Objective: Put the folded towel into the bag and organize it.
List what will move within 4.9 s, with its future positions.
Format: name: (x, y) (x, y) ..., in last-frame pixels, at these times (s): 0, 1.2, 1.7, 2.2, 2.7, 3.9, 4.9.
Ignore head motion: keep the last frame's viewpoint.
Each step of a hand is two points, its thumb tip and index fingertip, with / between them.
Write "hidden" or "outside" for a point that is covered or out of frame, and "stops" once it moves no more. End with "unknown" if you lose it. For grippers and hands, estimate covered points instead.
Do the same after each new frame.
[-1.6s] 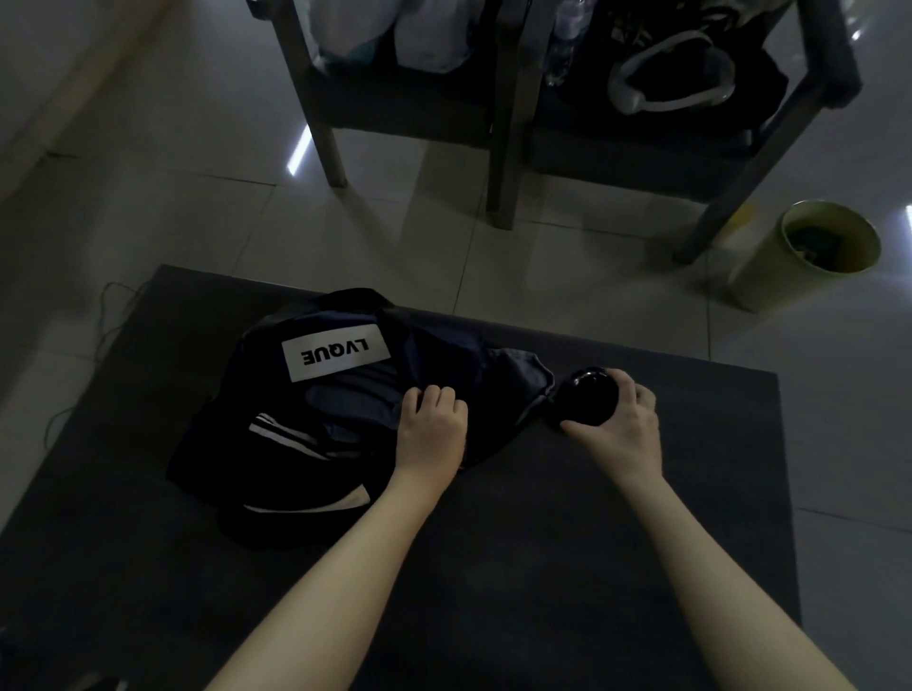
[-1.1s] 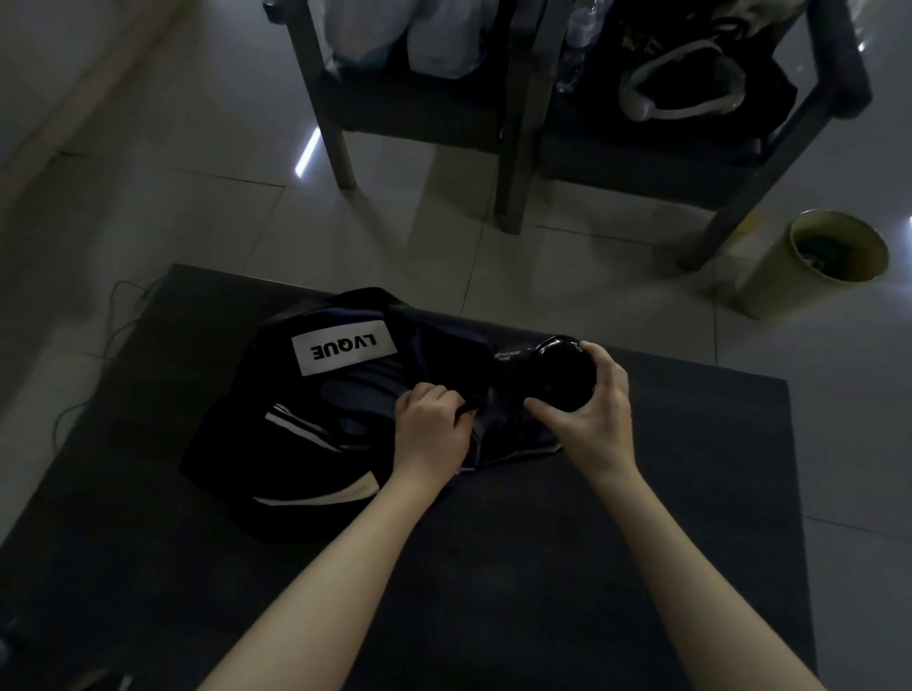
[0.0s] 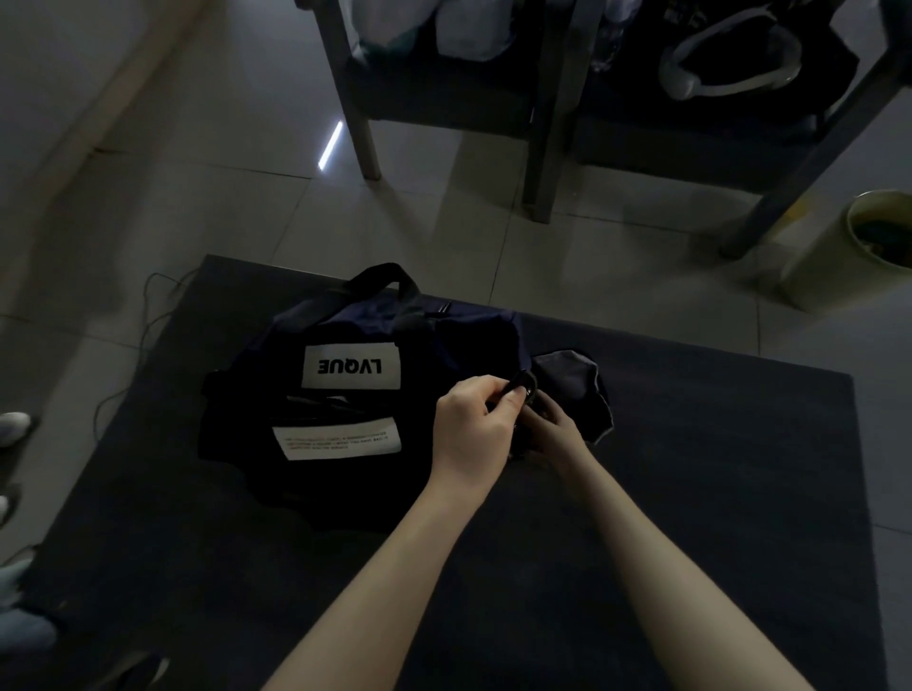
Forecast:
navy duffel bag with white labels: (373, 403) (384, 405) (389, 409) (392, 409) (378, 417) (364, 402) (362, 396)
left hand: (516, 385)/(518, 392) (515, 421)/(509, 378) (510, 384)/(509, 366) (503, 382)/(510, 372) (464, 394)/(460, 371) (222, 380)/(230, 387) (198, 366)/(206, 378)
right hand: (511, 406)/(519, 391) (529, 409)/(511, 405) (510, 409)/(506, 398) (510, 402)/(489, 404) (527, 414)/(535, 391) (241, 409)/(239, 365) (226, 370)/(223, 360)

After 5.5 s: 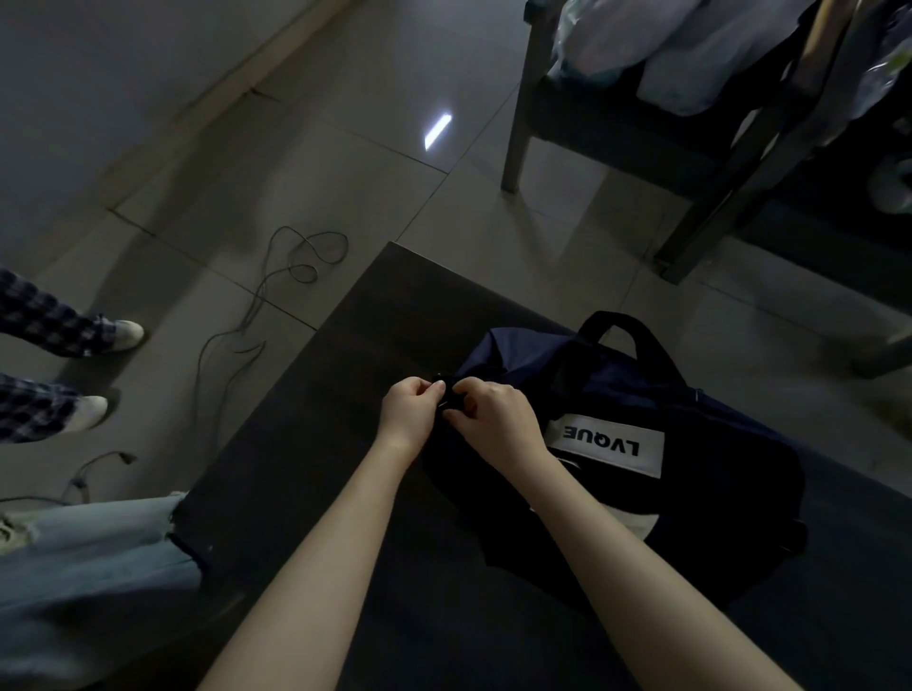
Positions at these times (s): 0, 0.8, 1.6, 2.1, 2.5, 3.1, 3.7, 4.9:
navy duffel bag with white labels: (616, 463) (609, 467) (611, 472) (608, 472) (602, 469) (619, 500) (636, 558) (652, 619)
left hand: (441, 381)/(447, 397) (418, 373)/(419, 387) (524, 451)/(523, 444) (612, 515)/(624, 471) (633, 499)/(636, 487) (646, 503)/(649, 493) outside/(680, 665) outside
right hand: (444, 408)/(450, 381) (535, 429)/(544, 432) (593, 450)/(601, 455) (679, 495)/(684, 505) (757, 515)/(764, 520) (789, 598)/(793, 624) outside outside

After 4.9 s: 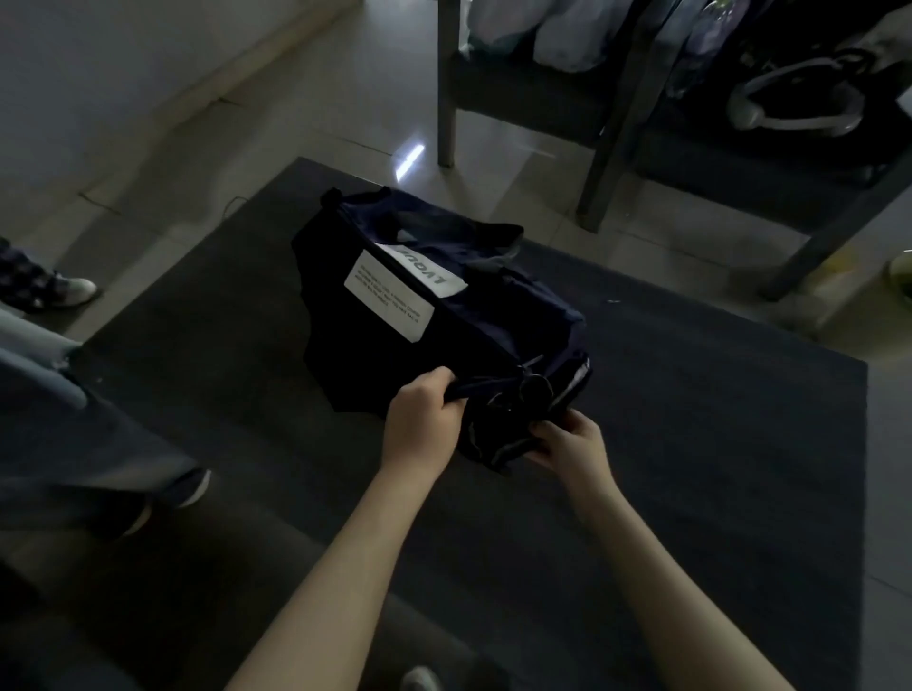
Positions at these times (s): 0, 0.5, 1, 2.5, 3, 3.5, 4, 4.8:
navy duffel bag with white labels: (439, 321) (454, 361) (453, 411) (449, 381) (449, 393) (452, 407) (448, 420) (447, 435)
left hand: (461, 390)/(461, 389) (515, 477)/(479, 416) (495, 439)/(482, 407) (478, 434)/(455, 413) (480, 435)/(456, 413) (481, 435)/(459, 409) (491, 448)/(468, 419) (477, 428)/(490, 426)
right hand: (533, 425)/(529, 413) (508, 446)/(504, 462) (545, 473)/(548, 457) (556, 425)/(552, 434) (542, 427)/(547, 439) (566, 416)/(559, 427) (543, 427)/(538, 425) (536, 439)/(527, 436)

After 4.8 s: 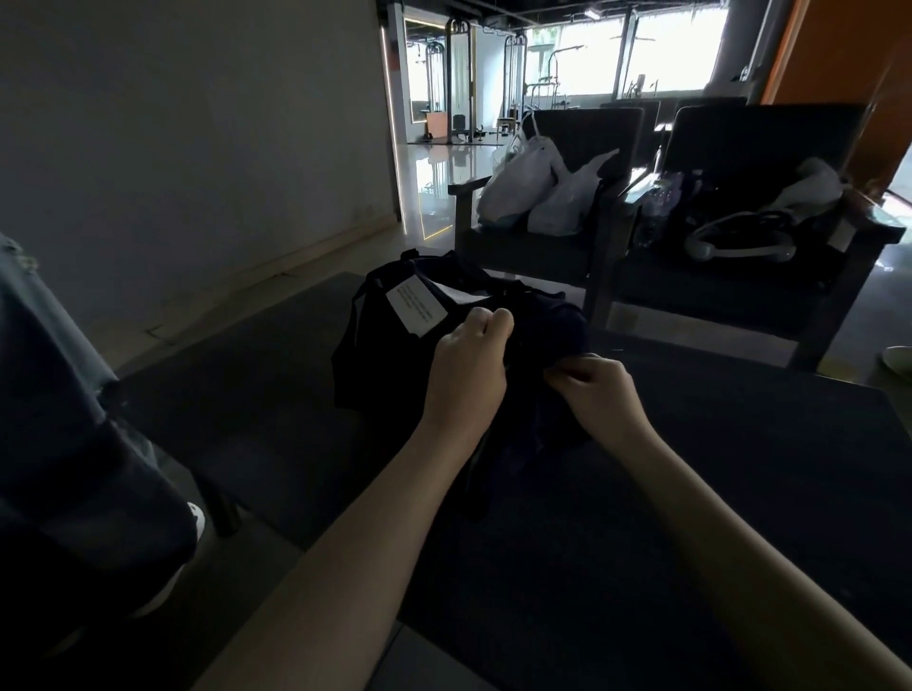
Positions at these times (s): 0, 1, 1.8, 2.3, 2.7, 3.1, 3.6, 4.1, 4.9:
left hand: (490, 341)/(502, 335) (533, 362)/(531, 342) (529, 356)/(540, 354) (558, 394)/(544, 362) (544, 356)/(537, 354) (499, 363)/(487, 363) (463, 382)/(458, 389) (422, 426)/(422, 458) (434, 454)/(435, 470)
right hand: (548, 368)/(539, 371) (565, 355)/(544, 362) (546, 388)/(537, 369) (550, 376)/(554, 367) (555, 385)/(539, 366) (566, 369)/(555, 363) (488, 395)/(474, 365) (493, 401)/(495, 394) (482, 424)/(475, 416)

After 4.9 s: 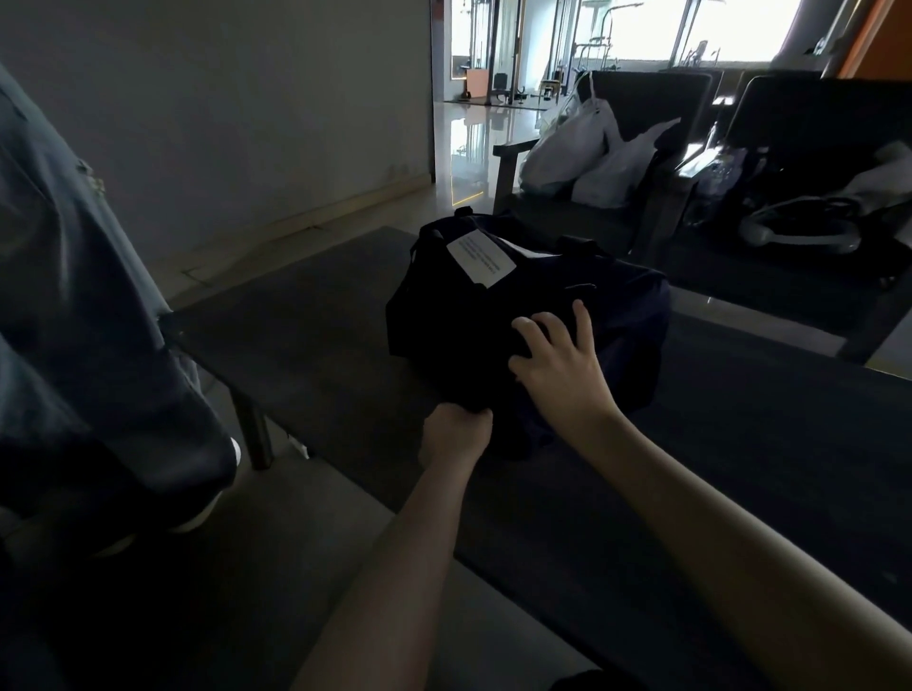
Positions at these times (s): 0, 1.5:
left hand: (486, 406)/(485, 422) (478, 317)/(462, 284)
right hand: (538, 381)/(533, 373) (544, 324)/(541, 270)

